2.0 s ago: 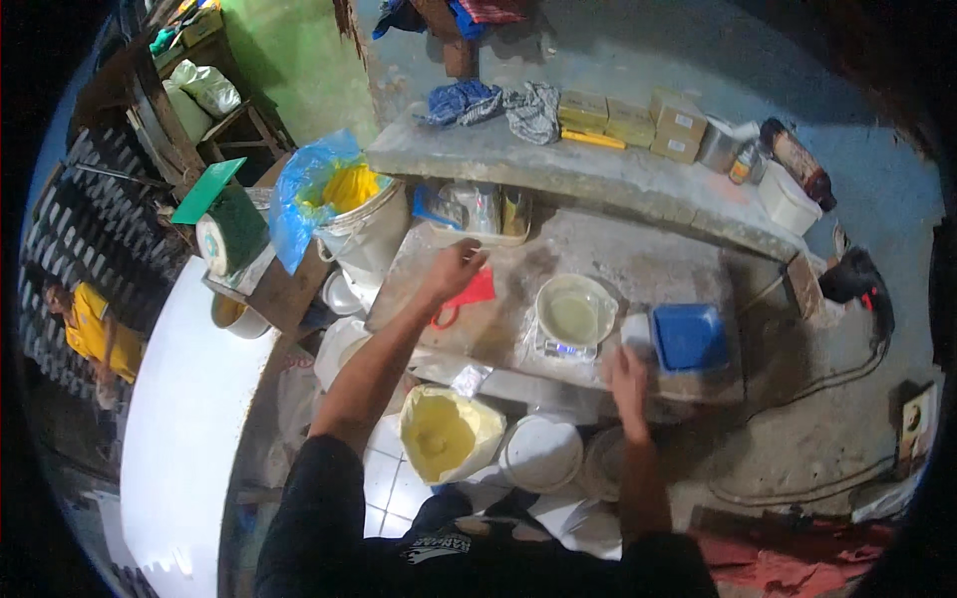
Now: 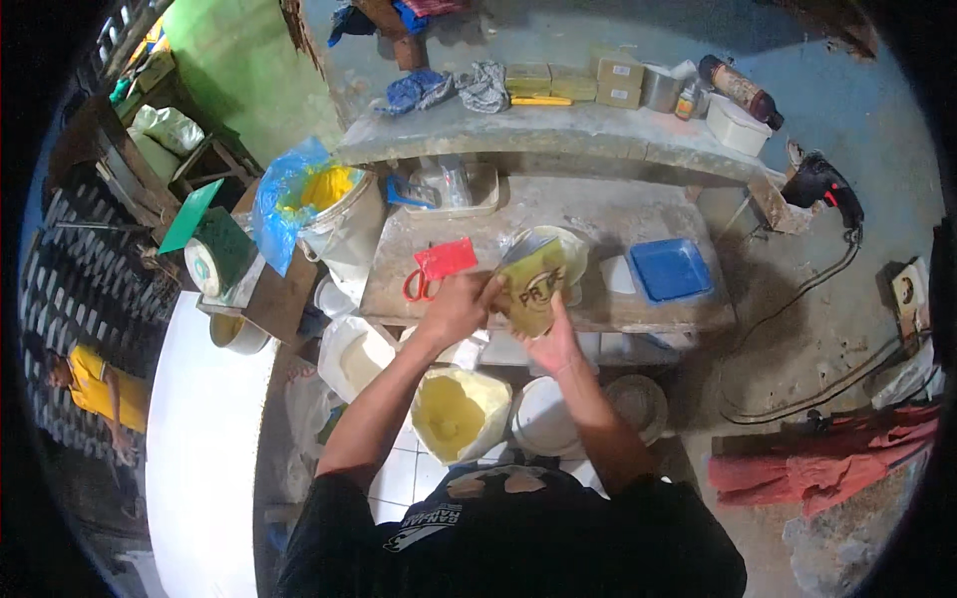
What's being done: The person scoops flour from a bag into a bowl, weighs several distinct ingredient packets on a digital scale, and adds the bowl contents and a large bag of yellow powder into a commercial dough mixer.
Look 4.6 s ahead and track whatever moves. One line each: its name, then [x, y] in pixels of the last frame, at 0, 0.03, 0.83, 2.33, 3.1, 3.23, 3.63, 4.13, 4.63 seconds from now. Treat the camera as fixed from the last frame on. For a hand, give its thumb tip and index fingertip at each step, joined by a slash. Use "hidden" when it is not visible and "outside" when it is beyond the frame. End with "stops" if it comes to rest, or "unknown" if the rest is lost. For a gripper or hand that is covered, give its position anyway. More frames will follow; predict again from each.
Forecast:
gold foil ingredient pouch: [532, 284] [538, 280] [607, 248] [600, 238] [596, 237] [594, 236] [600, 239] [598, 234] [608, 231]
left hand: [494, 287]/[485, 284] [502, 280]/[492, 272] [409, 484]/[408, 487] [424, 464]/[426, 466] stops
right hand: [551, 294]/[524, 290] [561, 285]/[535, 281] [618, 249]/[638, 234] [613, 236]/[633, 221] [605, 236]/[625, 222] [603, 233]/[622, 219] [608, 236]/[627, 223] [610, 232]/[629, 222] [622, 230]/[637, 222]

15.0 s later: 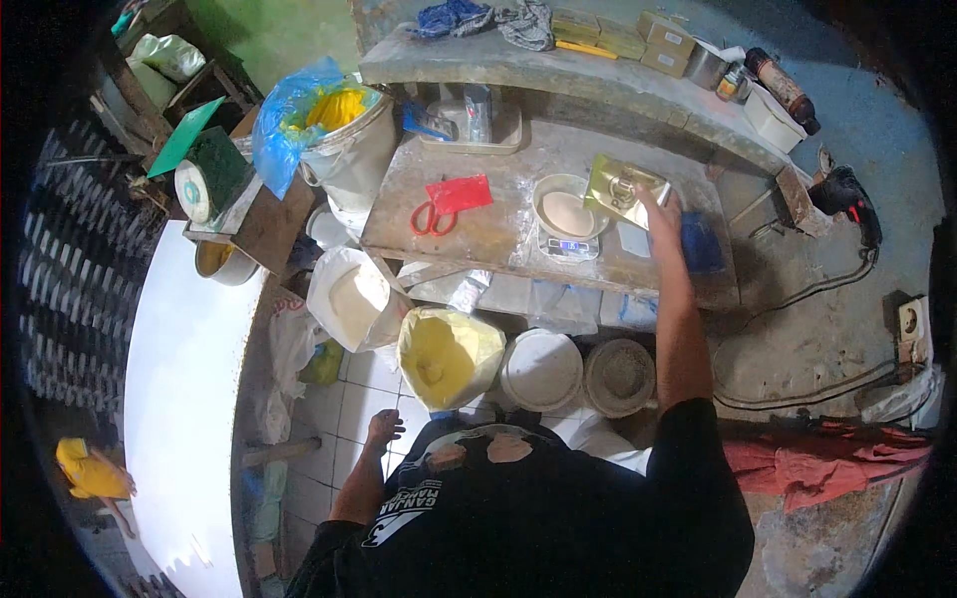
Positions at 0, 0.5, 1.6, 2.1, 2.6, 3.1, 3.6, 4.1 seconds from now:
gold foil ingredient pouch: [627, 191] [625, 189] [639, 189] [634, 187] [646, 190] [636, 194] [640, 194] [647, 188]
left hand: [397, 411]/[399, 412] [396, 408]/[399, 409] [396, 407]/[398, 409] [395, 409]/[398, 410] [393, 359]/[393, 354] [414, 329]/[413, 321] [413, 331]/[413, 324] [427, 284]/[426, 272]
right hand: [641, 191]/[661, 189] [642, 190]/[658, 186] [663, 191]/[655, 196] [653, 187]/[656, 187] [672, 199]/[654, 197] [656, 197]/[659, 199] [664, 196]/[656, 199] [674, 196]/[660, 194]

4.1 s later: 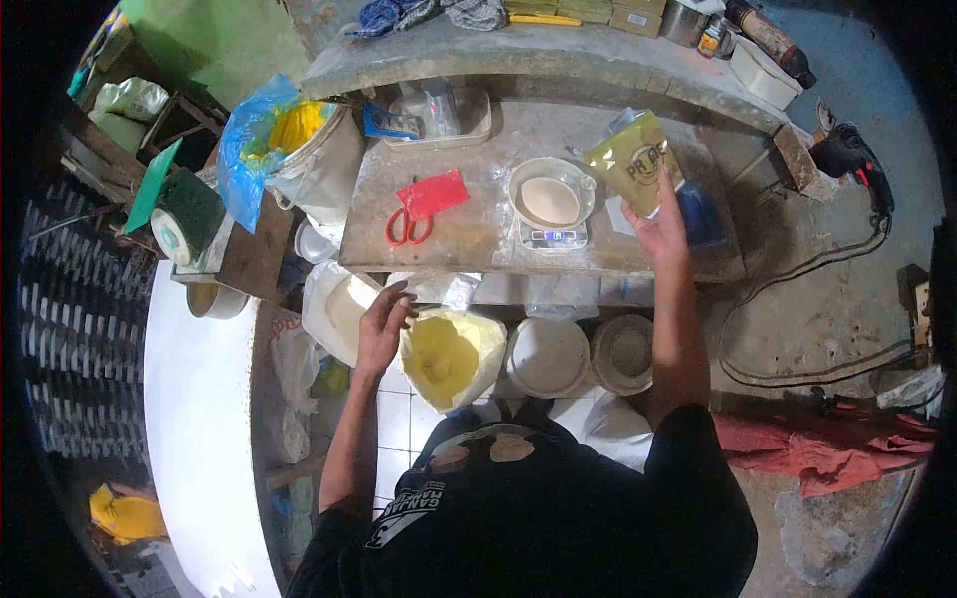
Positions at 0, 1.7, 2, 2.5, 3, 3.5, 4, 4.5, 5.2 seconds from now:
gold foil ingredient pouch: [634, 164] [623, 175] [628, 166] [446, 216] [468, 109] stops
left hand: [407, 302]/[406, 288] [423, 296]/[422, 278] [431, 274]/[431, 255] [420, 240]/[417, 240] [447, 116]/[443, 123] [457, 140]/[451, 139] [499, 263]/[506, 240] [507, 267]/[509, 238] [415, 174]/[409, 167]
right hand: [665, 172]/[649, 170] [648, 175]/[647, 173] [658, 175]/[635, 174] [483, 220]/[438, 225] [514, 321]/[499, 327] [562, 337]/[552, 337] [556, 328]/[547, 328] [563, 343]/[556, 343] [562, 350]/[558, 346]

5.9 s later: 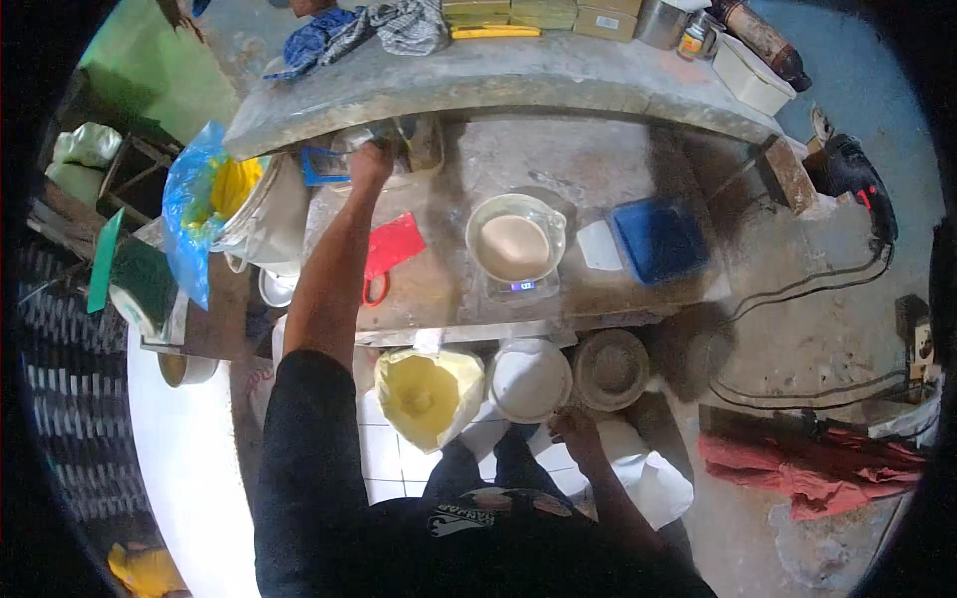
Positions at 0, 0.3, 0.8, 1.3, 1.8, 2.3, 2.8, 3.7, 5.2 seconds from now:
silver foil ingredient pouch: [377, 139] [372, 149] [352, 319] [522, 253] [600, 232] [586, 224] [578, 221] [577, 224] [589, 217]
left hand: [394, 146]/[381, 155] [347, 136]/[345, 148] [325, 314]/[342, 320] [408, 378]/[391, 335] [405, 445]/[400, 437] [398, 463]/[399, 463] [398, 454]/[400, 452] stops
right hand: [557, 419]/[554, 416] [560, 420]/[556, 417] [453, 364]/[429, 364] [576, 256]/[546, 240] [631, 231]/[651, 205] [606, 219]/[642, 194] [601, 211]/[633, 187] [599, 213]/[638, 186] [621, 204]/[643, 185]

